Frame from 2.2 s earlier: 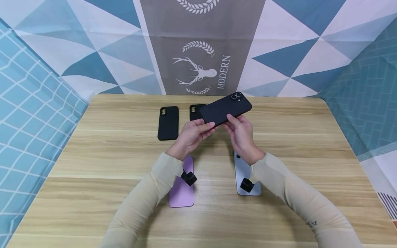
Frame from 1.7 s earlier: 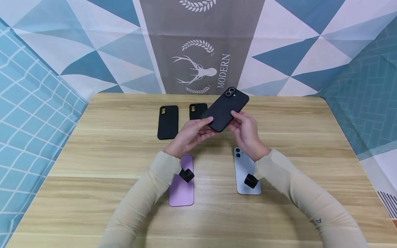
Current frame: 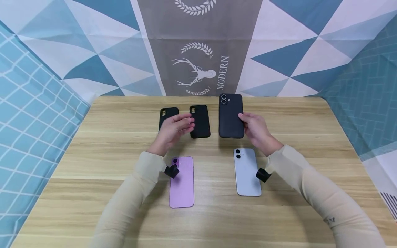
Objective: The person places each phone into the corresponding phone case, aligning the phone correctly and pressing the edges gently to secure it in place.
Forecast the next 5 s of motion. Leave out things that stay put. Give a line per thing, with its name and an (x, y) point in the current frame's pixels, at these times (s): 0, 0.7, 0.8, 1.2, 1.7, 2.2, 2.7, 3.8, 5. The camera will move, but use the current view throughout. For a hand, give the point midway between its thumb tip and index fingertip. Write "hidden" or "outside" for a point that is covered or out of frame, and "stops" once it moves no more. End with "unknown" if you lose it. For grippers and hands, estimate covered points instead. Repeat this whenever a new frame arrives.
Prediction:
phone in black case: (231, 116) (261, 112) (263, 113) (270, 113) (275, 115) stops
left hand: (188, 118) (159, 115) (158, 116) (155, 119) (157, 120) (160, 121) (161, 122) (158, 122) (157, 122)
right hand: (235, 114) (267, 108) (270, 108) (276, 109) (282, 111) (284, 113) (282, 113) (275, 118) (260, 129)

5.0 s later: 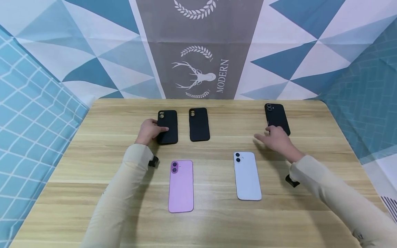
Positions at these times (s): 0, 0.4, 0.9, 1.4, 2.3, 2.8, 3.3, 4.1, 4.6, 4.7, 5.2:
black phone case: (167, 127) (167, 127) (167, 127) (167, 127) (168, 127) (167, 127) (167, 127) (167, 127) (174, 129) (177, 129) (187, 132)
light blue phone: (247, 176) (247, 176) (247, 176) (248, 175) (247, 177) (245, 178) (244, 178) (245, 178) (246, 169) (247, 168) (244, 163)
left hand: (157, 125) (157, 124) (157, 124) (157, 124) (156, 126) (155, 126) (155, 126) (154, 126) (162, 127) (164, 128) (175, 131)
right hand: (259, 132) (248, 148) (244, 161) (245, 161) (246, 161) (244, 157) (246, 155) (247, 155) (250, 148) (250, 146) (250, 141)

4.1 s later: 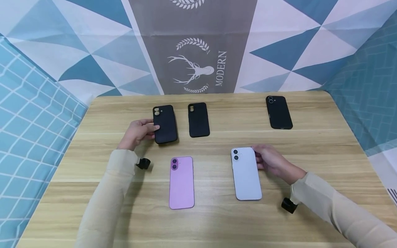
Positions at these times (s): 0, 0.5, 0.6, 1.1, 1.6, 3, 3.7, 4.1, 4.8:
black phone case: (165, 124) (172, 125) (175, 126) (185, 129) (192, 132) (217, 135) (223, 140) (225, 141) (229, 143)
light blue phone: (246, 174) (247, 165) (247, 163) (245, 158) (244, 152) (239, 145) (240, 144) (241, 144) (244, 145)
left hand: (152, 123) (159, 124) (162, 125) (173, 128) (179, 131) (203, 134) (210, 138) (213, 139) (217, 141)
right hand: (248, 150) (251, 143) (250, 142) (250, 136) (248, 129) (241, 122) stops

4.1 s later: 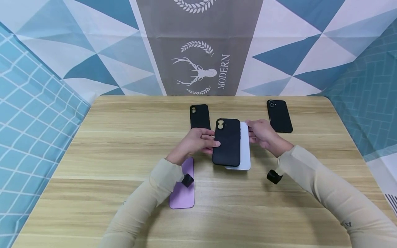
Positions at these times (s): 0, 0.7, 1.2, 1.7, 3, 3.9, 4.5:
black phone case: (226, 142) (230, 145) (232, 145) (232, 145) (234, 145) (236, 149) (238, 155)
light blue phone: (243, 145) (245, 147) (246, 147) (246, 147) (234, 145) (236, 149) (238, 155)
left hand: (215, 140) (219, 142) (221, 144) (220, 142) (222, 143) (220, 133) (221, 137)
right hand: (242, 124) (241, 124) (241, 124) (241, 124) (234, 125) (231, 127) (227, 132)

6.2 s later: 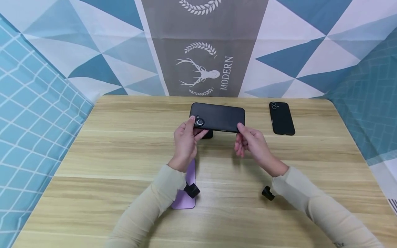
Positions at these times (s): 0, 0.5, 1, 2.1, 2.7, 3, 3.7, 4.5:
black phone case: (218, 118) (216, 116) (219, 116) (213, 119) (227, 135) (233, 142) (233, 130) (232, 131)
light blue phone: (218, 118) (216, 116) (219, 116) (213, 119) (227, 135) (233, 142) (233, 130) (232, 131)
right hand: (236, 134) (236, 129) (226, 127) (233, 121) (230, 119) (227, 122) (237, 113) (245, 119)

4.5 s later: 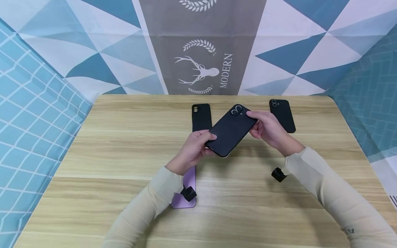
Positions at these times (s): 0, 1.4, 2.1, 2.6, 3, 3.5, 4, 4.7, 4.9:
black phone case: (231, 130) (222, 117) (217, 116) (217, 117) (220, 118) (232, 117) stops
light blue phone: (231, 130) (222, 117) (217, 116) (217, 117) (220, 118) (232, 117) stops
left hand: (213, 137) (230, 127) (226, 126) (227, 127) (229, 128) (210, 121) (213, 126) (215, 131) (215, 130)
right hand: (244, 118) (242, 118) (241, 128) (240, 128) (237, 130) (249, 128) (235, 127) (227, 127) (226, 126)

